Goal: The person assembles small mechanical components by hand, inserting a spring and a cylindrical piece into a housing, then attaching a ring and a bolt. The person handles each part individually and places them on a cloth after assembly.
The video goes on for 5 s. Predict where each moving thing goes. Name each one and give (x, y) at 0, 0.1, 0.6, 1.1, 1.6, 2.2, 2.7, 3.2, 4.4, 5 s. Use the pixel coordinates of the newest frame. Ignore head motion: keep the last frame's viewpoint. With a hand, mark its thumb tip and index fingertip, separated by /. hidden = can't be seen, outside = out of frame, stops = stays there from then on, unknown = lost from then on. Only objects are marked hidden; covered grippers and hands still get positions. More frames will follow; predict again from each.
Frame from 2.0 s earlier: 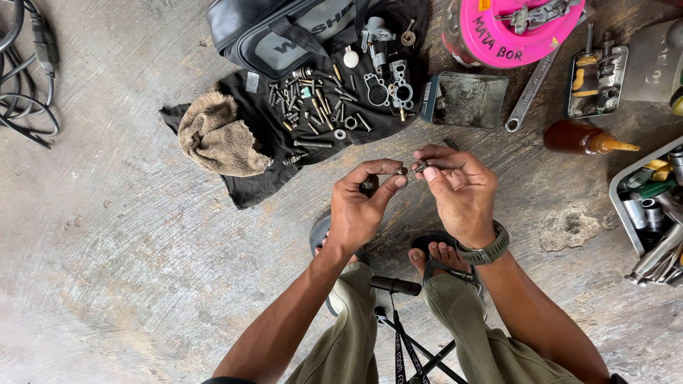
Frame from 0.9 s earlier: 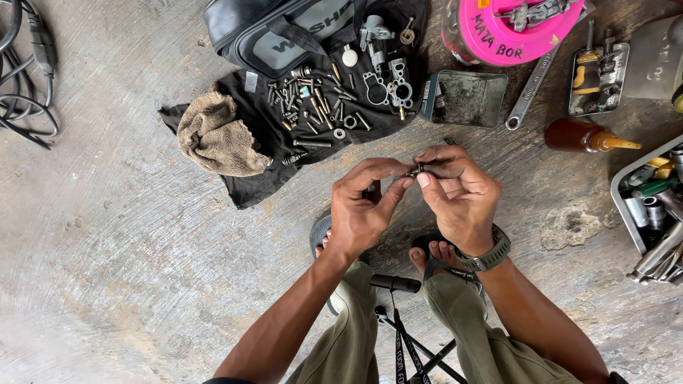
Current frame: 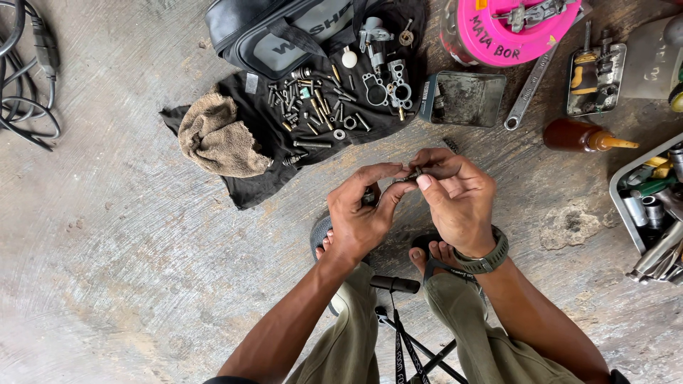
left hand: (412, 179)/(403, 164) (411, 176)/(404, 163) (410, 182)/(399, 164) (405, 179)/(404, 170) (408, 178)/(407, 166) (404, 175)/(409, 167) (407, 179)/(407, 170) (406, 178)/(401, 171) (394, 173)/(399, 163) (393, 173)/(397, 162)
right hand: (422, 177)/(427, 178) (420, 178)/(424, 178) (418, 179)/(423, 178) (416, 182)/(419, 179) (428, 178)/(427, 176) (423, 178)/(424, 176) (421, 176)/(423, 177) (420, 177)/(419, 178) (411, 183)/(425, 173) (411, 178)/(413, 169)

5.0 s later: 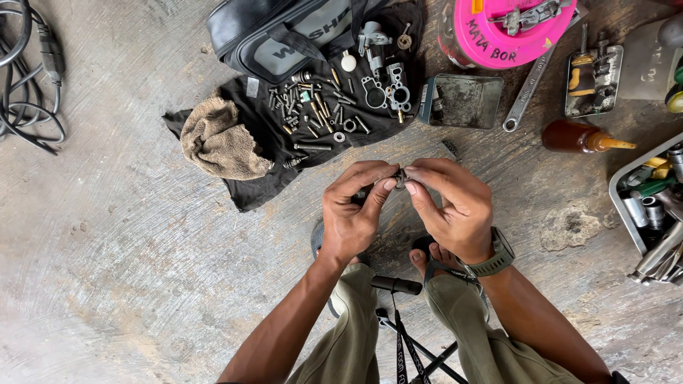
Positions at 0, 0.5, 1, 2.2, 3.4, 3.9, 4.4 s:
left hand: (392, 176)/(395, 164) (398, 181)/(404, 172) (400, 181)/(406, 171) (406, 183)/(411, 176) (399, 182)/(404, 173) stops
right hand: (410, 180)/(411, 171) (423, 175)/(409, 189) (424, 171)/(413, 196) (421, 174)/(418, 196) (420, 178)/(416, 185) (420, 185)/(416, 186) (414, 182)/(412, 184)

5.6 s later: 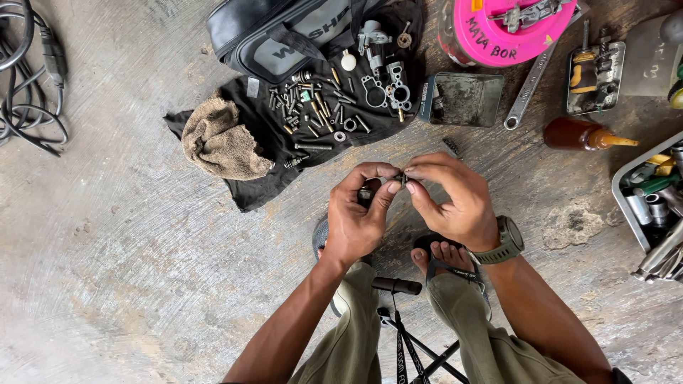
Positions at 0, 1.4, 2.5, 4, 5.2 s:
left hand: (398, 176)/(396, 168) (394, 176)/(394, 169) (395, 180)/(394, 172) (394, 176)/(398, 182) (399, 175)/(397, 172)

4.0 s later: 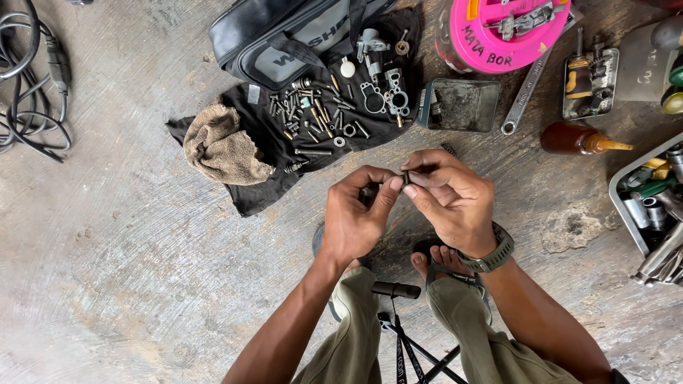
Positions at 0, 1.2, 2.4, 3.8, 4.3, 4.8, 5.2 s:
metal shaft with cylindrical end fitting: (380, 188) (381, 184) (378, 183) (394, 176) (359, 174) (373, 177) (377, 182)
small metal collar nut: (408, 178) (405, 177) (401, 177) (421, 168) (481, 108) (466, 113) (466, 113)
thin dark metal ring: (406, 178) (403, 179) (403, 188) (418, 169) (399, 187) stops
left hand: (394, 179)/(398, 185) (398, 178)/(396, 175) (395, 179)/(397, 173) (413, 173)/(413, 172) (359, 178)/(371, 144) (374, 183)/(360, 155) (382, 192)/(359, 175)
right hand: (405, 190)/(411, 179) (413, 182)/(411, 174) (429, 196)/(438, 176) (420, 176)/(430, 172) (479, 109)/(486, 106) (393, 192)/(396, 178) (401, 186)/(405, 182)

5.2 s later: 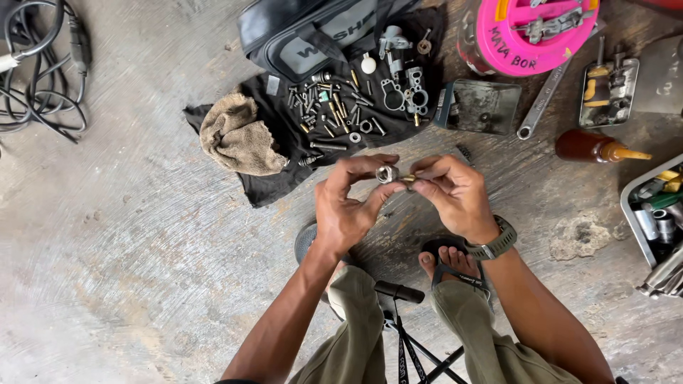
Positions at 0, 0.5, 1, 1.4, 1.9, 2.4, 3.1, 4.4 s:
metal shaft with cylindrical end fitting: (395, 176) (393, 184) (380, 173) (352, 165) (362, 190) (341, 178) (339, 172) (358, 171)
flat silver washer: (355, 137) (355, 137) (355, 137) (355, 137) (355, 137) (353, 135) (364, 161) (348, 168)
left hand: (402, 186)/(380, 167) (406, 196)/(388, 172) (370, 173)/(380, 163) (358, 168)/(360, 163) (368, 190)/(369, 187) (351, 179)/(347, 173) (333, 170)/(331, 152) (352, 174)/(333, 148)
right hand: (417, 182)/(421, 179) (411, 183)/(414, 179) (394, 188)/(401, 186) (419, 181)/(419, 174) (409, 190)/(413, 179) (368, 144)/(358, 140) (373, 168)/(374, 161) (389, 172)/(378, 196)

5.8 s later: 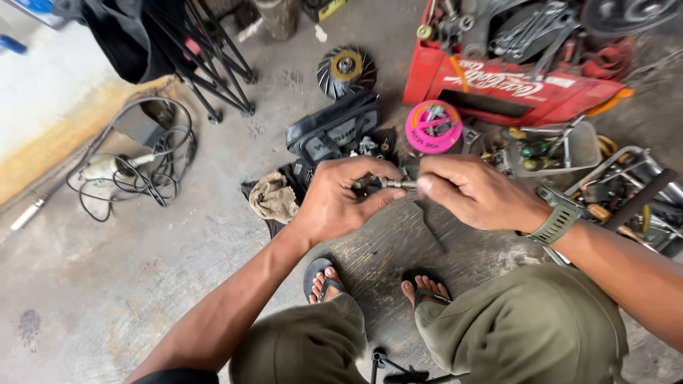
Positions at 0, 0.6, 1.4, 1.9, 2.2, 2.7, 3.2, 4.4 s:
metal shaft with cylindrical end fitting: (391, 183) (444, 225) (487, 240) (484, 218) (475, 210) (465, 191) (467, 193) (478, 199)
left hand: (405, 192)/(403, 176) (454, 236)/(449, 220) (489, 243)/(491, 234) (488, 243)/(470, 201) (478, 215)/(461, 183) (467, 203)/(448, 167) (485, 216)/(452, 170) (489, 227)/(465, 175)
right hand: (432, 182)/(423, 188) (470, 229)/(455, 233) (520, 247)/(500, 254) (526, 233)/(503, 247) (511, 225)/(489, 239) (499, 215)/(466, 209) (500, 216)/(462, 208) (515, 217)/(481, 222)

